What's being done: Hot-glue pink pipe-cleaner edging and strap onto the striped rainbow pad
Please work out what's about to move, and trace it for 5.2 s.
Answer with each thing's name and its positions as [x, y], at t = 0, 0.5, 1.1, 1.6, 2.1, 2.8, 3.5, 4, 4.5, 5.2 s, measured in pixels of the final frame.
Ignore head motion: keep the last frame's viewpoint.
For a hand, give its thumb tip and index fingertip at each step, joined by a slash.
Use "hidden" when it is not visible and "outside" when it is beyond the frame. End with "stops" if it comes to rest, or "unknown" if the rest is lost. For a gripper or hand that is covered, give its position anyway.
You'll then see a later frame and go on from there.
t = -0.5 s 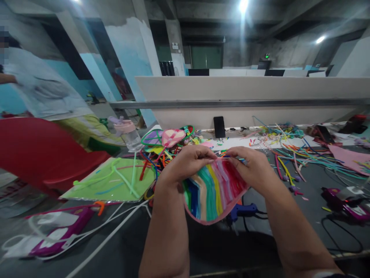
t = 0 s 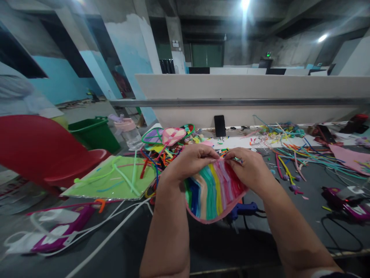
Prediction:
rainbow striped pipe-cleaner pad with pink edging: [214, 189] [214, 190] [212, 191] [217, 194] [215, 189] [207, 190] [204, 188] [203, 187] [201, 186] [206, 189]
left hand: [217, 161]/[220, 161] [216, 160]/[222, 161] [219, 164]/[220, 159] [214, 167]/[223, 167] [214, 167]/[219, 171] [204, 165]/[210, 167] [200, 162]/[207, 163] [200, 161]/[205, 161] [199, 161]/[205, 161] [205, 164]/[211, 167]
right hand: [231, 160]/[224, 161] [231, 161]/[224, 160] [232, 166]/[227, 168] [236, 156]/[234, 160] [256, 146]/[258, 150] [238, 167]/[237, 171] [237, 173]/[234, 179] [237, 173]/[229, 176] [235, 174]/[229, 176] [231, 164]/[228, 167]

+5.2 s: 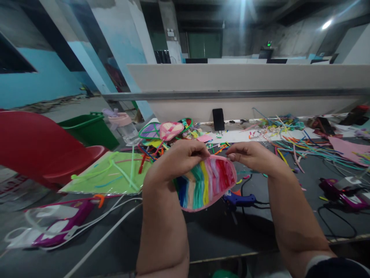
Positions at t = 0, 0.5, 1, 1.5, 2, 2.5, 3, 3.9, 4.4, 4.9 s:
rainbow striped pipe-cleaner pad with pink edging: [204, 182] [210, 184] [212, 179] [215, 183] [212, 181] [212, 181] [215, 178] [214, 181] [216, 183] [213, 179]
left hand: [202, 158]/[209, 160] [213, 160]/[219, 164] [214, 159]/[222, 148] [217, 161]/[226, 146] [218, 157]/[223, 143] [218, 157]/[223, 141] [205, 159]/[216, 142] [218, 159]/[224, 156] [218, 159]/[223, 159] [213, 156]/[217, 155]
right hand: [229, 157]/[227, 160] [227, 160]/[222, 160] [231, 161]/[224, 164] [234, 163]/[229, 166] [230, 160]/[226, 163] [228, 159]/[228, 164] [234, 158]/[233, 165] [235, 159]/[232, 165] [233, 157]/[230, 162] [243, 143]/[244, 146]

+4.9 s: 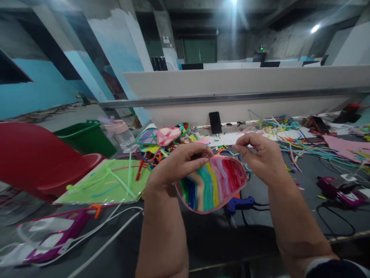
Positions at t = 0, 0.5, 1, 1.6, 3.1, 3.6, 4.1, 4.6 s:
rainbow striped pipe-cleaner pad with pink edging: [209, 183] [202, 172] [198, 165] [199, 171] [203, 179] [203, 179] [204, 175] [206, 177]
left hand: [209, 160]/[213, 159] [199, 149]/[200, 147] [192, 145]/[192, 142] [195, 148]/[196, 146] [206, 153]/[211, 153] [206, 153]/[211, 153] [209, 152]/[212, 146] [207, 153]/[210, 151]
right hand: [237, 147]/[238, 149] [257, 135]/[266, 129] [265, 134]/[274, 122] [246, 139]/[243, 133] [220, 154]/[211, 151] [224, 157]/[212, 153] [225, 156]/[213, 151] [229, 147]/[220, 141]

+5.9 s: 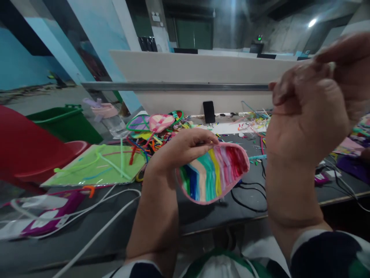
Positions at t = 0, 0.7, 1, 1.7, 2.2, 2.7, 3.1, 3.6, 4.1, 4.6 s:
rainbow striped pipe-cleaner pad with pink edging: [212, 172] [182, 263] [186, 263] [189, 268] [190, 267] [206, 200] [189, 212] [189, 212] [195, 222] [196, 244]
left hand: [212, 147]/[217, 145] [199, 234]/[207, 235] [204, 239]/[212, 241] [210, 241]/[216, 247] [212, 239]/[217, 237] [168, 182]/[182, 173] [155, 202]/[168, 191] [163, 196]/[163, 189] [185, 206]/[194, 193] [184, 226]/[197, 217]

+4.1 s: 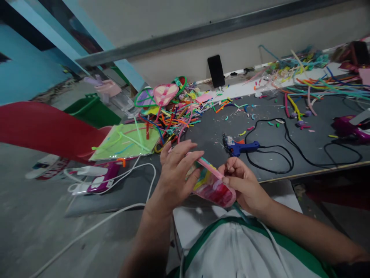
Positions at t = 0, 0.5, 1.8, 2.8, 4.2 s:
rainbow striped pipe-cleaner pad with pink edging: [208, 182] [211, 201] [211, 208] [213, 207] [210, 210]
left hand: [198, 169]/[204, 156] [198, 186]/[210, 179] [204, 196]/[207, 196] [203, 195]/[213, 195] [198, 195]/[209, 195]
right hand: [223, 180]/[231, 170] [225, 192]/[228, 179] [225, 202]/[225, 186] [230, 200]/[226, 185] [230, 205]/[225, 188]

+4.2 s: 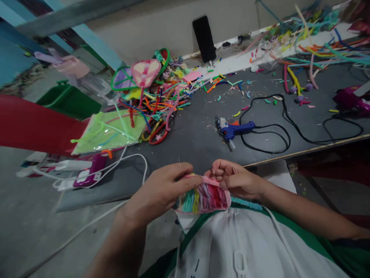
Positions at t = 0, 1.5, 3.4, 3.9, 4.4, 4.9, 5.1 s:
rainbow striped pipe-cleaner pad with pink edging: [201, 196] [197, 198] [198, 76] [206, 57] [212, 80] [209, 83] [207, 84]
left hand: [187, 182]/[201, 181] [188, 183]/[197, 179] [60, 155]/outside [151, 69]/[167, 72] [162, 93]/[174, 107] [174, 92]/[180, 97] [175, 94]/[178, 96]
right hand: [222, 190]/[217, 173] [216, 187]/[214, 177] [232, 50]/[229, 55] [244, 47]/[237, 49] [240, 63]/[236, 65] [234, 69]/[231, 71] [233, 70]/[230, 72]

